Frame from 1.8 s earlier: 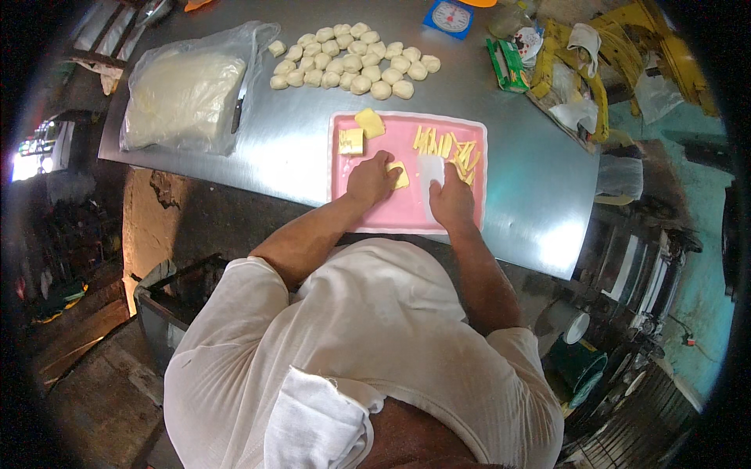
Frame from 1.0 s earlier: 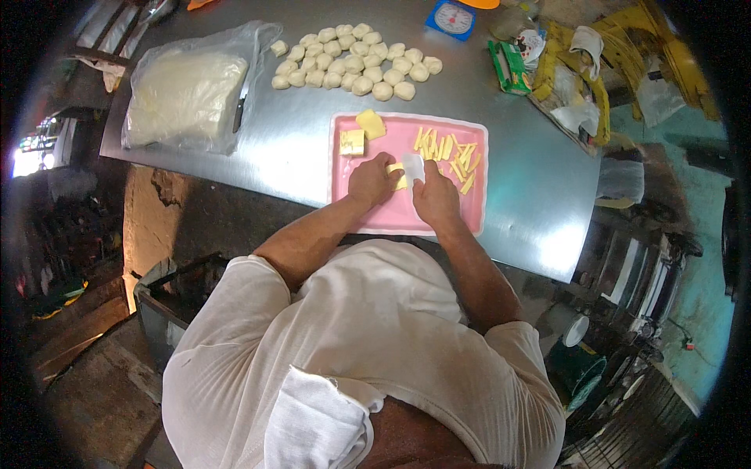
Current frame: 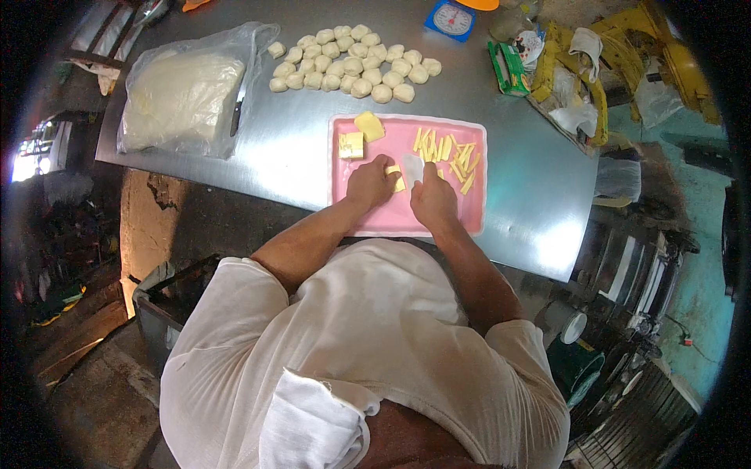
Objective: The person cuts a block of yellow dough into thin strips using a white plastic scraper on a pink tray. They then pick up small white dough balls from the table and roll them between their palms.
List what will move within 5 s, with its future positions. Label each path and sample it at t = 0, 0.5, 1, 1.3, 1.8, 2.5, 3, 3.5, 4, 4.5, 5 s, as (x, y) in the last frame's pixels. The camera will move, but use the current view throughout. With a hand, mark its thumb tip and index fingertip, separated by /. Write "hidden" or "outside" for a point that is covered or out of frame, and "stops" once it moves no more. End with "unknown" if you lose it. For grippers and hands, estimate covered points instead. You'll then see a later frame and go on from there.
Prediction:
white plastic scraper: (413, 168) (405, 168) (401, 171) (408, 167) (405, 172) (403, 171) (453, 187) (454, 192) (473, 190) stops
yellow dough slice: (395, 178) (395, 176) (393, 178) (393, 176) (392, 180) (394, 181) (413, 176) (433, 171) (453, 166) (438, 164) (435, 165)
left hand: (398, 173)/(389, 164) (395, 173)/(387, 163) (391, 172)/(385, 156) (389, 171)/(383, 153) (388, 172)/(383, 153) (387, 174)/(381, 152) (409, 175)/(402, 161) (465, 173)/(461, 170) (464, 171)/(463, 166) (448, 165)/(448, 161) (442, 164)/(444, 163)
right hand: (417, 184)/(424, 171) (409, 186)/(418, 175) (406, 187)/(414, 176) (412, 185)/(420, 172) (408, 188)/(417, 176) (410, 186)/(418, 175) (460, 197)/(468, 185) (466, 188)/(467, 174) (486, 190)/(485, 177) (480, 186)/(482, 175) (478, 186)/(481, 175)

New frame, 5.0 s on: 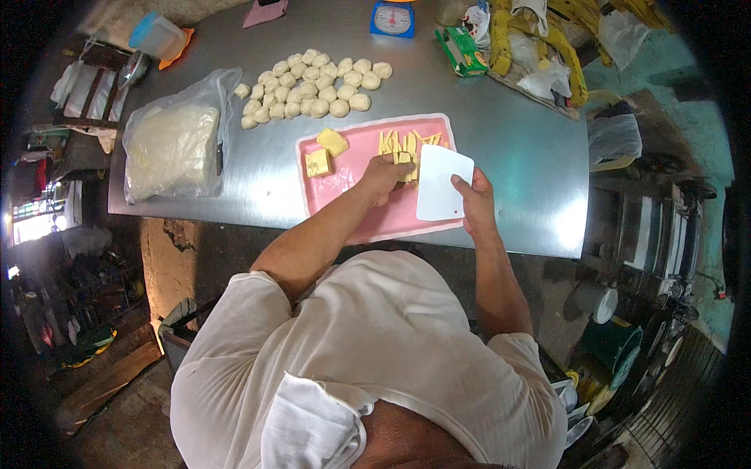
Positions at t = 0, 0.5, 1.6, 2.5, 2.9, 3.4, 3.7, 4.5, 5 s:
white plastic scraper: (444, 183) (439, 187) (455, 185) (404, 197) (399, 191) (390, 177) (393, 178) (380, 173) (378, 174)
yellow dough slice: (332, 142) (332, 142) (332, 142) (339, 154) (342, 153) (368, 176) stops
left hand: (412, 164)/(414, 163) (409, 167)/(412, 165) (409, 169)/(404, 160) (329, 154)/(333, 148) (335, 156)/(338, 147) (365, 172)/(358, 165) (370, 181)/(359, 171) stops
right hand: (452, 177)/(453, 166) (448, 180)/(449, 169) (462, 181)/(465, 170) (410, 192)/(419, 184) (404, 187)/(413, 179) (398, 189)/(405, 177) (396, 190)/(404, 176) (386, 187)/(392, 172) (385, 186)/(390, 173)

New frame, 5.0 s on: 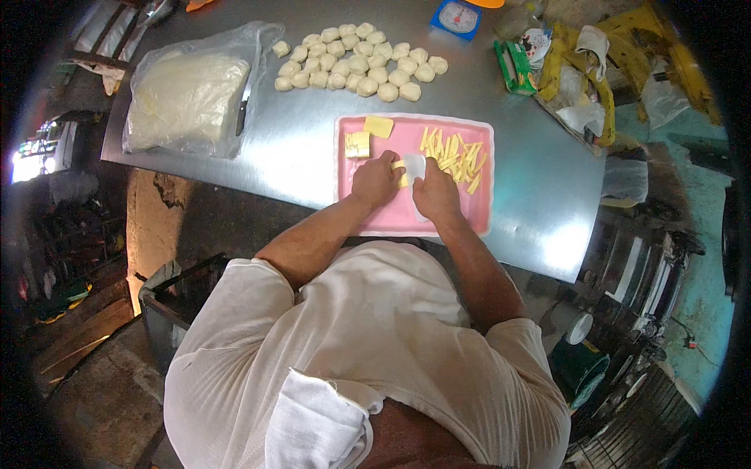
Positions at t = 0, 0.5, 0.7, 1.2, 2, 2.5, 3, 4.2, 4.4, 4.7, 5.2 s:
white plastic scraper: (414, 168) (412, 167) (408, 168) (405, 168) (400, 169) (458, 189) (457, 199) (462, 208) stops
yellow dough slice: (400, 172) (399, 173) (400, 173) (396, 173) (393, 170) hidden hidden (436, 182) stops
left hand: (403, 171)/(394, 160) (399, 170)/(392, 158) (399, 171)/(392, 161) (395, 170)/(390, 152) (391, 171)/(386, 150) (407, 177)/(401, 160) (459, 171)/(462, 173) (438, 176)/(438, 173) (436, 179)/(436, 177) (433, 179)/(433, 176) (429, 182)/(430, 173)
right hand: (419, 181)/(426, 170) (418, 181)/(424, 170) (413, 184)/(419, 174) (412, 184)/(419, 173) (404, 185)/(412, 174) (464, 192)/(472, 178) (465, 193)/(466, 177) (471, 201)/(471, 187) (468, 201)/(470, 188) (465, 203)/(468, 188) (470, 203)/(473, 191)

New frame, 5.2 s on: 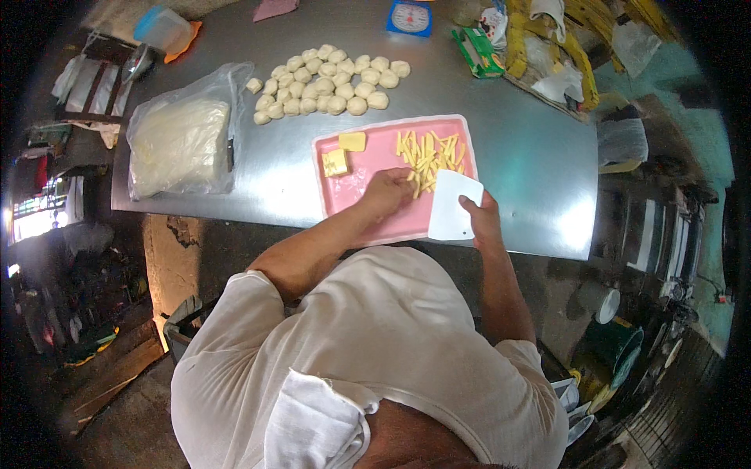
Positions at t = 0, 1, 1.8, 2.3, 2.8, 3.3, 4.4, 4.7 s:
white plastic scraper: (453, 205) (451, 208) (439, 203) (474, 199) (507, 207) (444, 167) (437, 124) (437, 124)
pink tray: (397, 181) (397, 181) (397, 179) (406, 178) (467, 173) (478, 174) (468, 174) (490, 176)
yellow dough slice: (352, 141) (363, 134) (451, 111) stops
left hand: (415, 185)/(416, 176) (359, 139)/(360, 129) (324, 162)/(314, 147) (342, 196)/(335, 174) (395, 157)/(389, 134) (369, 175)/(367, 168) (389, 82)/(382, 61) (405, 89)/(400, 72)
right hand: (460, 198)/(462, 186) (456, 201)/(459, 191) (447, 192)/(449, 183) (488, 191)/(486, 185) (520, 206)/(520, 199) (448, 182)/(449, 168) (518, 224)/(518, 223) (520, 236)/(520, 234)

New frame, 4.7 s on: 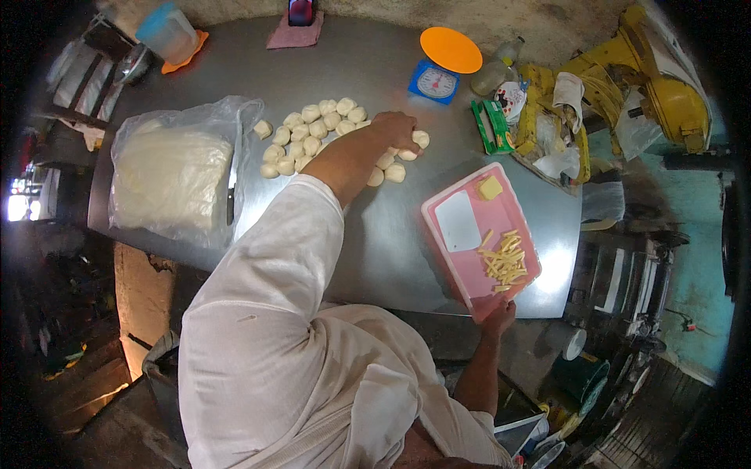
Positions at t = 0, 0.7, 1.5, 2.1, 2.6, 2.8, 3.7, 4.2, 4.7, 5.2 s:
pink tray: (480, 239) (476, 234) (483, 226) (474, 248) (463, 237) (458, 223) (453, 217) (450, 209) (449, 176) (446, 155)
blue scale with orange plate: (435, 81) (435, 81) (435, 81) (438, 82) (379, 34) stops
green carton: (493, 127) (493, 127) (493, 127) (493, 127) (493, 127) (493, 127) (483, 120) (451, 64) (518, 65) (534, 71)
bunch of white dough balls: (399, 145) (389, 158) (331, 205) (329, 212) stops
trio of white dough balls: (415, 143) (408, 156) (367, 202) (373, 204) stops
left hand: (417, 155)/(411, 134) (409, 164)/(415, 150) (334, 180)/(324, 163) (445, 88)/(448, 57) (383, 53)/(363, 33) (448, 98)/(436, 74) (474, 114)/(459, 98) (440, 63)/(431, 61) (503, 42)/(497, 45) (496, 37)/(494, 45)
right hand: (505, 297)/(504, 294) (507, 294)/(507, 293) (358, 206)/(365, 190) (520, 290)/(521, 293) (503, 290)/(506, 285) (500, 280)/(501, 274) (492, 280)/(497, 275) (490, 273)/(493, 268) (478, 245)/(482, 246) (468, 226)/(469, 227)

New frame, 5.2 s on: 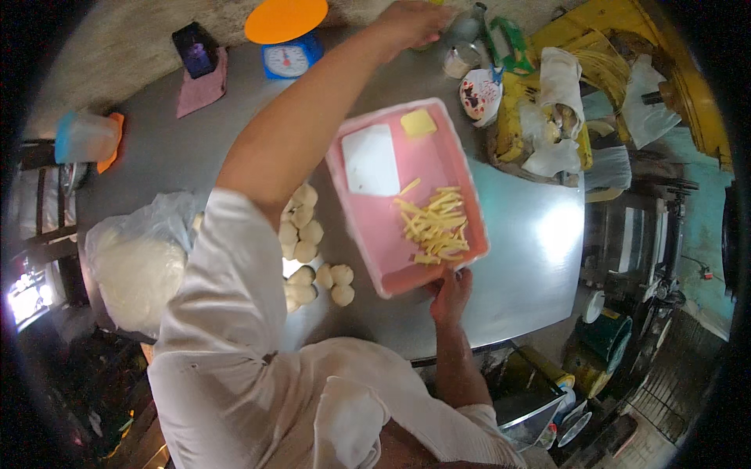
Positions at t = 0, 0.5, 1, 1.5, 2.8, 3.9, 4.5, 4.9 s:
pink tray: (407, 196) (385, 147) stops
bunch of white dough balls: (299, 287) (299, 287) (306, 280) (283, 301) stops
clear plastic sheet: (138, 267) (138, 267) (138, 267) (145, 290) (146, 254) (111, 266) stops
black-handled knife: (205, 281) (205, 281) (205, 281) (205, 281) (198, 279) (202, 283) (169, 316) (152, 299)
long strip of white dough: hidden hidden hidden hidden hidden (203, 279) (203, 299) (212, 306)
left hand: (440, 14)/(440, 22) (238, 249)/(242, 242) (311, 293)/(294, 284) (236, 332)/(219, 319) (130, 310)/(127, 304) (190, 267)/(189, 249) (207, 282)/(211, 252) (220, 301)/(223, 273)
right hand: (450, 263)/(453, 259) (428, 232)/(437, 223) (432, 299)/(449, 280) (311, 302)/(307, 289) (209, 309)/(208, 285) (207, 312)/(206, 286) (175, 340)/(173, 320) (219, 317)/(226, 310)

